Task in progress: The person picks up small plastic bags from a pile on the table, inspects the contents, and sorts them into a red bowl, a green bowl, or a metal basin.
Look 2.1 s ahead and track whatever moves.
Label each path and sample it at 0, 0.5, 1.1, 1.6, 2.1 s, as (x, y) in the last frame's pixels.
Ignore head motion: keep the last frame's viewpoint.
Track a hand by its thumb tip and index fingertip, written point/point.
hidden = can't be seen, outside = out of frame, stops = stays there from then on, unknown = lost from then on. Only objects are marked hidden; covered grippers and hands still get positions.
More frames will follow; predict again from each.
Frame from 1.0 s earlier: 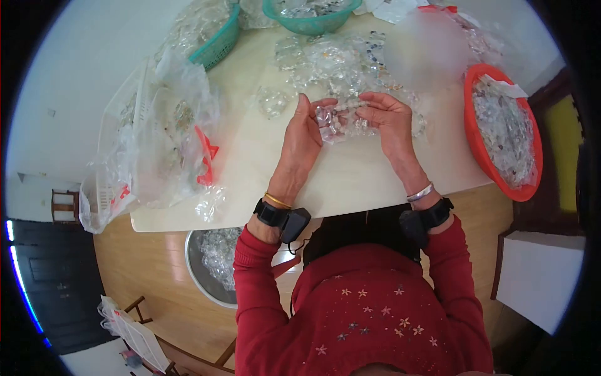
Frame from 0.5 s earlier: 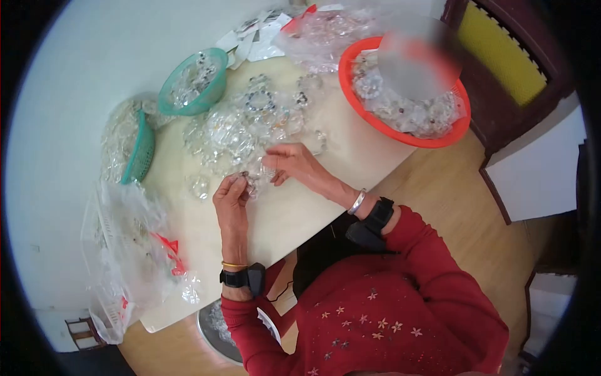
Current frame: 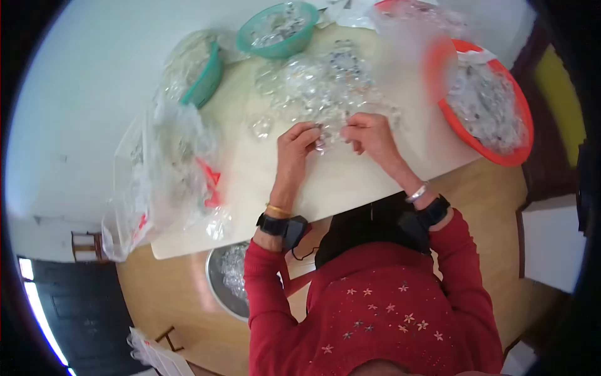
small clear plastic bag with bead bracelet: (331, 134) (360, 130) (400, 119) (397, 122) (361, 126)
left hand: (312, 132)/(317, 128) (342, 127)/(345, 121) (382, 105)/(384, 104) (379, 110)/(383, 110) (342, 131)/(345, 133)
right hand: (342, 131)/(343, 132) (377, 131)/(377, 134) (420, 125)/(415, 117) (413, 128)/(409, 121) (380, 115)/(375, 108)

